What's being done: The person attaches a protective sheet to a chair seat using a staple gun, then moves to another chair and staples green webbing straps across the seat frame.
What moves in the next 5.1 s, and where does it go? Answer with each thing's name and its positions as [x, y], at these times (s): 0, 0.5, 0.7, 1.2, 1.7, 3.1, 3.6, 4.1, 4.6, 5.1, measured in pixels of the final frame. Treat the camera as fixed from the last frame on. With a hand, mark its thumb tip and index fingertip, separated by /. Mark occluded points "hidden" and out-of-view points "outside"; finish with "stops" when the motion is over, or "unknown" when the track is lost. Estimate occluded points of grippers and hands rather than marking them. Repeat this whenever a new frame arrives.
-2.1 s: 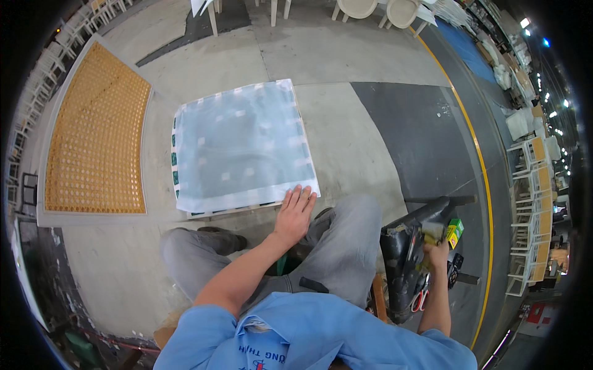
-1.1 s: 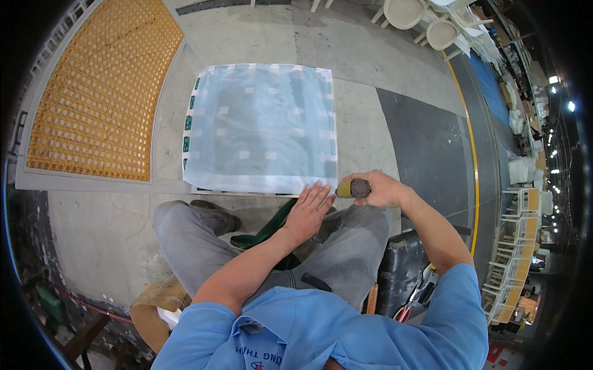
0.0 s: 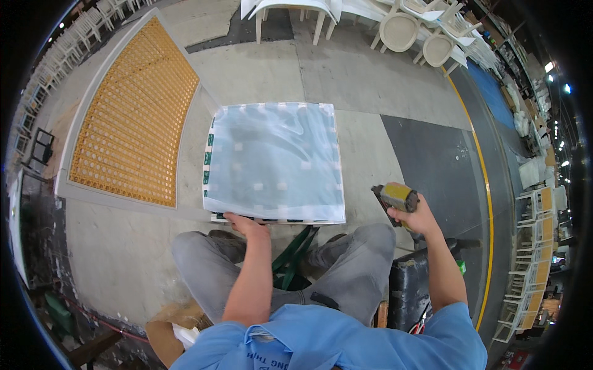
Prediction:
white chair with woven cane back: [211, 159] [220, 145] [228, 131] [231, 131] [231, 132] [229, 133] stops
yellow pneumatic staple gun: [397, 199] [405, 233] [400, 229] [399, 239] [388, 235] [259, 229] [244, 205] [233, 206] [232, 196] [217, 184]
translucent white protective sheet: [274, 163] [278, 166] [273, 170] [278, 170] [277, 173] [265, 163] [268, 166] [263, 161] [262, 161] [268, 173]
left hand: [222, 211]/[234, 213] [216, 192]/[226, 196] [203, 175]/[217, 181] [221, 179]/[220, 189] [252, 211]/[248, 219] [258, 216]/[254, 221] [236, 194]/[234, 202] [237, 197]/[234, 203] [225, 185]/[222, 194] [219, 180]/[217, 187]
right hand: [389, 213]/[389, 189] [394, 246]/[404, 218] [388, 245]/[396, 211] [387, 253]/[394, 219] [380, 249]/[384, 214] [284, 224]/[257, 221] [271, 213]/[244, 198] [260, 210]/[236, 202] [260, 207]/[235, 193] [246, 192]/[222, 182]

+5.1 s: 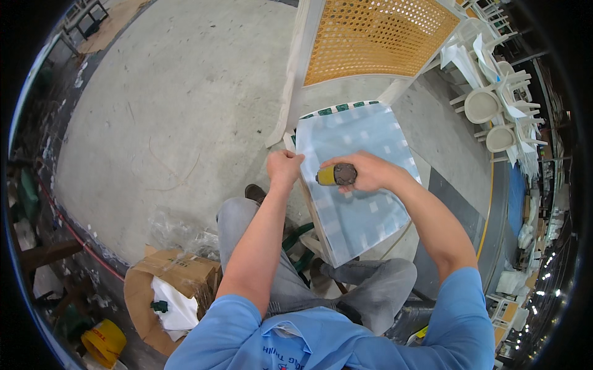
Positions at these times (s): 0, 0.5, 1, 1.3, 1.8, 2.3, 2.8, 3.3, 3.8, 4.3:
yellow pneumatic staple gun: [336, 175] [325, 172] [332, 148] [318, 145] [355, 142] [359, 146] [357, 133] [357, 133] [357, 133] [359, 149]
left hand: [302, 157]/[296, 162] [304, 157]/[297, 162] [298, 138]/[292, 143] [298, 140]/[292, 142] [297, 137]/[293, 141] [291, 135]/[290, 139] [294, 135]/[295, 138] [293, 139]/[291, 140] stops
right hand: [344, 193]/[323, 168] [334, 188]/[312, 167] [341, 169]/[319, 144] [327, 166]/[308, 145] [344, 144]/[341, 141] [361, 136]/[365, 132] [300, 136]/[293, 133] [298, 135]/[299, 134] [298, 130]/[299, 126] [362, 157]/[366, 147]

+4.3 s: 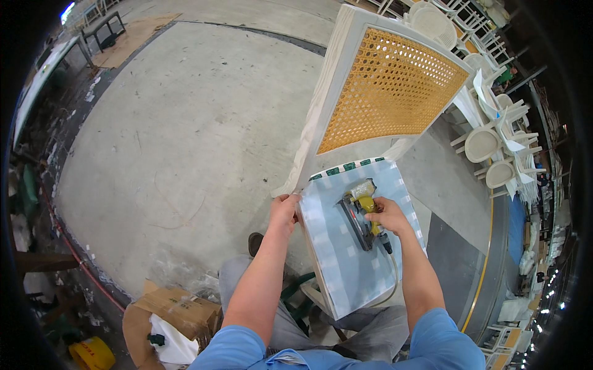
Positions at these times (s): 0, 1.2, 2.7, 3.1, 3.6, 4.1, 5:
white chair with woven cane back: [350, 171] [348, 171] [319, 185] [318, 186] [331, 189] [326, 188] [338, 186]
yellow pneumatic staple gun: [364, 210] [315, 191] [405, 192] [394, 183] [391, 188] [354, 213] [312, 216]
translucent white protective sheet: [358, 236] [355, 237] [352, 248] [348, 250] [350, 252] [353, 259] [359, 256]
left hand: [300, 195]/[293, 195] [298, 195]/[289, 195] [366, 177]/[353, 169] [363, 173]/[355, 171] [360, 197]/[358, 191] [286, 207]/[255, 200] [286, 205]/[259, 199]
right hand: [366, 215]/[370, 204] [322, 208]/[315, 187] [389, 178]/[386, 181] [378, 172]/[377, 176] [374, 178]/[377, 180] [337, 197]/[339, 202] [293, 211]/[300, 209]

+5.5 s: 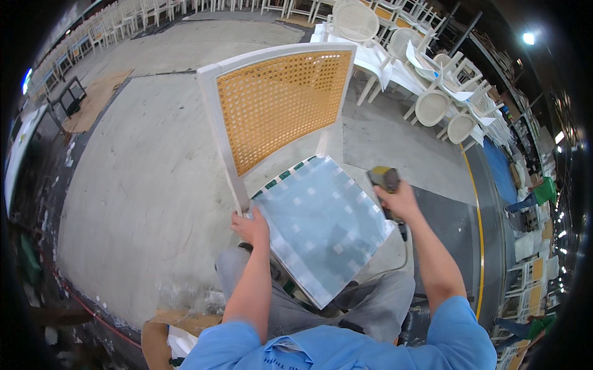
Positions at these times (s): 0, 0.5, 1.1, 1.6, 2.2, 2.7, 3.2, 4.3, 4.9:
white chair with woven cane back: [287, 180] [277, 181] [291, 183] [314, 182] [314, 182] [320, 173] [408, 124] [537, 234] [539, 251]
yellow pneumatic staple gun: [386, 188] [431, 230] [500, 284] [426, 330] [425, 329] [425, 329] [425, 329] hidden hidden
translucent white protective sheet: [322, 227] [316, 226] [320, 227] [318, 224] [318, 224] [318, 225] [385, 192] [518, 275] [526, 279]
left hand: [251, 206]/[228, 209] [301, 167]/[286, 160] [305, 170]/[299, 153] [329, 286]/[340, 268] [285, 28]/[275, 10] [231, 48]/[219, 49] outside [521, 157]/[518, 154] [533, 197]/[529, 196]
right hand: [369, 190]/[374, 182] [423, 232]/[425, 229] [506, 273]/[496, 277] [434, 317]/[424, 321] [410, 269]/[406, 262] [361, 256]/[342, 255] [399, 245]/[379, 240] [520, 314]/[513, 313] [527, 305]/[522, 305]

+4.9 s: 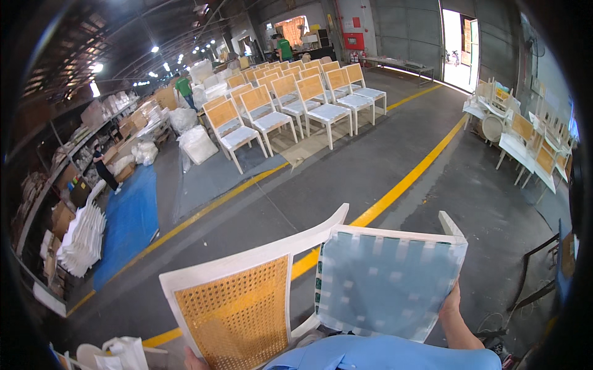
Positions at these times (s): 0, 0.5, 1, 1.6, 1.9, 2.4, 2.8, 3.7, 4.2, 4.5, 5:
white chair with woven cane back: [322, 285] [277, 159] [264, 133] [268, 105] [279, 109] [287, 114] [288, 111] [255, 106] hidden hidden hidden
translucent white protective sheet: [387, 282] [326, 183] [298, 145] [286, 116] [292, 120] [296, 124] [297, 120] [257, 116] hidden hidden hidden
left hand: [194, 350]/[192, 346] [183, 175]/[195, 182] [196, 157]/[198, 164] [230, 90]/[233, 95] [254, 92]/[254, 95] [267, 97]/[266, 100] [271, 98]/[269, 99] [234, 138]/[231, 143] [230, 190]/[229, 198] [293, 203]/[298, 203] [304, 273]/[308, 270]
right hand: [457, 275]/[442, 271] [387, 206]/[375, 206] [338, 140]/[333, 146] [319, 125]/[316, 130] [320, 135]/[316, 142] [320, 140]/[317, 149] [315, 138]/[318, 146] [258, 138]/[259, 139] [222, 170]/[223, 172] [198, 207]/[199, 208] [210, 309]/[212, 311]

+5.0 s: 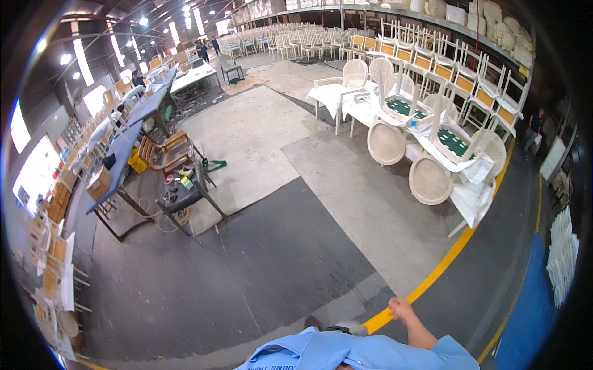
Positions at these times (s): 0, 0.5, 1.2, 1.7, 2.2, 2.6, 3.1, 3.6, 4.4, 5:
left hand: [273, 342]/[270, 344] [268, 197]/[266, 199] [261, 121]/[260, 124] [276, 97]/[275, 102] [270, 78]/[269, 81] [283, 70]/[282, 73] [291, 59]/[290, 60] [312, 53]/[311, 54] [338, 41]/[338, 43] [342, 48]/[341, 49]
right hand: [391, 303]/[391, 302] [371, 239]/[371, 244] [329, 145]/[330, 149] [329, 92]/[330, 95] [313, 94]/[314, 96] [317, 73]/[317, 75] [320, 68]/[319, 69] [339, 57]/[339, 58] [347, 55]/[346, 57] [371, 44]/[371, 45]

